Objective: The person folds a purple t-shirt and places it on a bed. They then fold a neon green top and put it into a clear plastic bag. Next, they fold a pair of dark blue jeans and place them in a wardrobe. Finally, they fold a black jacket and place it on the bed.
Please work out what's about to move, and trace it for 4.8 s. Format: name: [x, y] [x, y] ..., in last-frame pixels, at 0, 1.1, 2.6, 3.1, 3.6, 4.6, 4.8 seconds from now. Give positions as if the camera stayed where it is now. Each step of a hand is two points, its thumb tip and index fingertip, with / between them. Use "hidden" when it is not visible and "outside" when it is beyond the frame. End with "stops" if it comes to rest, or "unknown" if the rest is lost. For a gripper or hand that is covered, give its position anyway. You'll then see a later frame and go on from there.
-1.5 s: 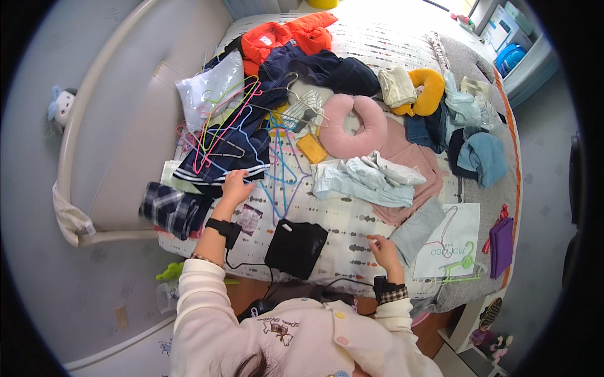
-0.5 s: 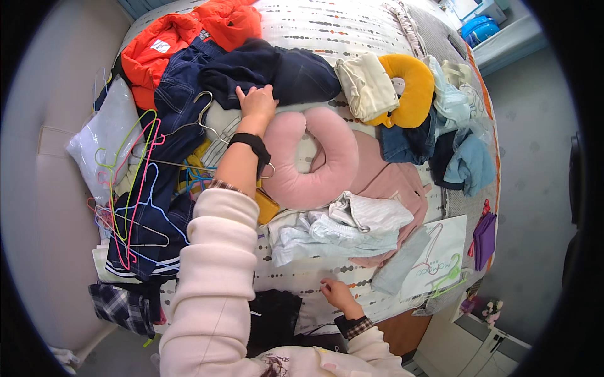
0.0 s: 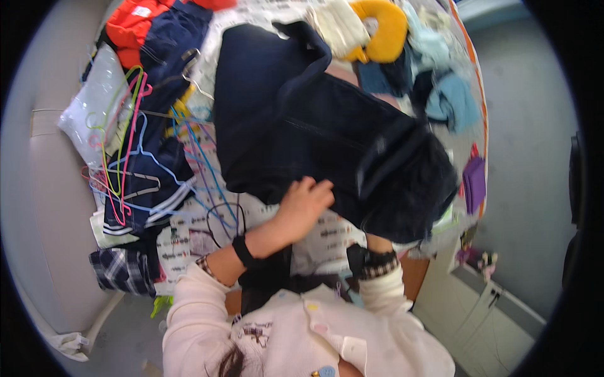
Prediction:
dark blue jeans: [321, 137] [336, 233] [342, 325] hidden hidden outside outside
left hand: [318, 208]/[326, 200] [199, 223]/[194, 216] [298, 334]/[301, 311] unknown
right hand: [396, 190]/[376, 172] [457, 249]/[448, 233] [456, 358]/[466, 337] unknown

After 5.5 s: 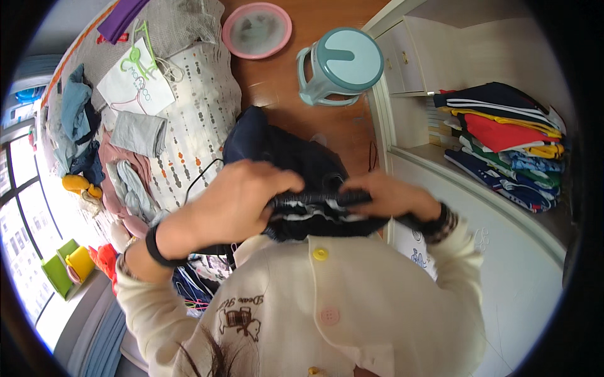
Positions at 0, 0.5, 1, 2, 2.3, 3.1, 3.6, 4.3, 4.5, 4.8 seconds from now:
dark blue jeans: [293, 170] [328, 185] [337, 159] [316, 183] [306, 184] [289, 151] [296, 125] [253, 77] [248, 74] [234, 78]
left hand: [263, 202]/[291, 187] [269, 244]/[284, 219] [285, 225]/[298, 202] [297, 258]/[298, 229] [284, 254]/[286, 226] [292, 205]/[297, 179] [258, 121]/[263, 100] [258, 77]/[263, 69] [248, 88]/[251, 78] [227, 90]/[230, 80]
right hand: [353, 215]/[339, 194] [398, 229]/[383, 209] [402, 229]/[394, 210] [392, 229]/[386, 220] [384, 228]/[379, 218] [370, 182]/[353, 159] [323, 120]/[311, 99] [248, 122]/[245, 110] [230, 148]/[224, 132] outside

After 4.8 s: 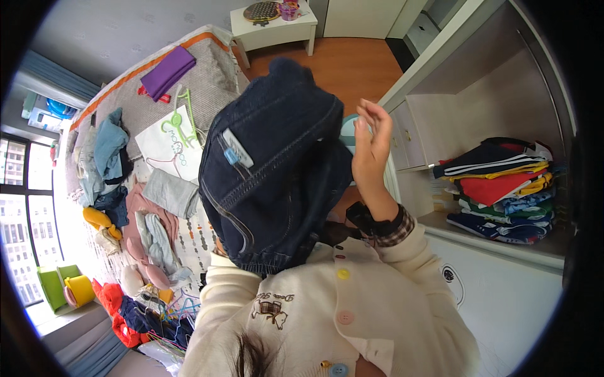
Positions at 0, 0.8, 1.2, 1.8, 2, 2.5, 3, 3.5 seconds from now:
dark blue jeans: [274, 165] [281, 184] [284, 207] [277, 194] [287, 183] [359, 159] [411, 154] [347, 160]
left hand: [267, 174]/[270, 166] [266, 159]/[271, 151] [257, 175]/[264, 166] [260, 174]/[268, 165] [265, 162]/[273, 153] [236, 186]/[250, 175] [221, 191]/[245, 178] [258, 103]/[268, 80]
right hand: [341, 123]/[356, 104] [271, 180]/[286, 132] [261, 191]/[256, 154] [305, 185]/[298, 177] [364, 143]/[355, 139] [469, 112]/[467, 92] [548, 141]/[542, 123] [497, 184]/[497, 175]

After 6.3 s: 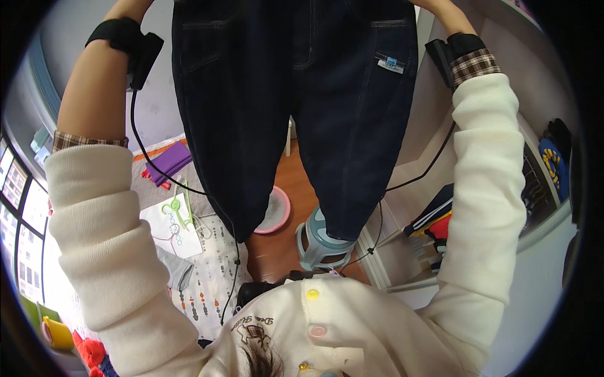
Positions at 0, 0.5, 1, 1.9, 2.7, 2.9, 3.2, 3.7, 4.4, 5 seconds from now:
dark blue jeans: [294, 80] [292, 86] [275, 142] [333, 134] [327, 152] [320, 144] [319, 151] [316, 147] [297, 166] [288, 179]
left hand: outside outside [260, 11]/outside [219, 206]/[226, 206] [198, 209]/[196, 197] [196, 206]/[201, 203] [199, 213]/[195, 215] [192, 224]/[191, 228] [192, 228]/[198, 223] [200, 223]/[200, 220]
right hand: outside outside outside outside outside outside outside outside [402, 8]/[398, 5] [422, 28]/[418, 24]

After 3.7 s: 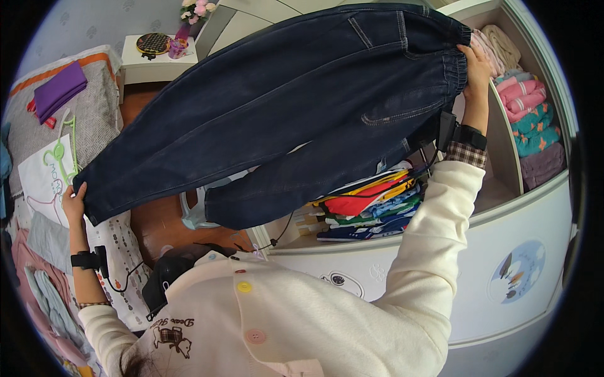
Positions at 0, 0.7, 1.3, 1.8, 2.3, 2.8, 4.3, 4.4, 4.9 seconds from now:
dark blue jeans: [297, 118] [267, 132] [239, 142] [234, 148] [256, 135] [236, 137] hidden hidden [243, 90]
left hand: [80, 182]/[78, 186] [82, 189]/[88, 182] [95, 184]/[93, 178] [88, 182]/[91, 182] [178, 126]/[159, 61] [276, 47]/[285, 28] unknown
right hand: [458, 44]/[454, 39] [436, 46]/[431, 39] [425, 60]/[422, 53] [416, 68]/[415, 62] [326, 68]/[326, 48] [315, 160]/[318, 114] unknown

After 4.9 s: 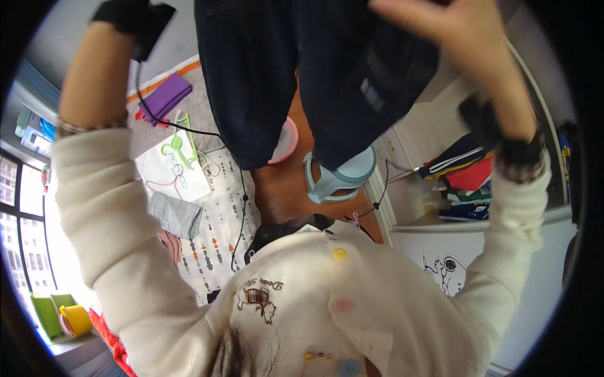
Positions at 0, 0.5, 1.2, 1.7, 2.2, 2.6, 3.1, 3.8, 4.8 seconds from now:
dark blue jeans: [302, 61] [314, 188] [343, 235] [361, 233] [362, 243] [361, 242] [357, 246] [354, 246] [340, 248]
left hand: outside [367, 207]/[373, 199] [327, 275]/[328, 258] [342, 272]/[350, 255] [351, 285]/[354, 267] [356, 285]/[360, 265] [355, 288]/[356, 271] [349, 288]/[350, 272] [317, 294]/[318, 268]
right hand: [397, 16]/outside [392, 187]/[379, 163] [403, 262]/[388, 249] [412, 270]/[410, 260] [414, 268]/[410, 261] [416, 269]/[414, 261] [415, 271]/[412, 262] [414, 268]/[410, 260] [395, 265]/[391, 250]

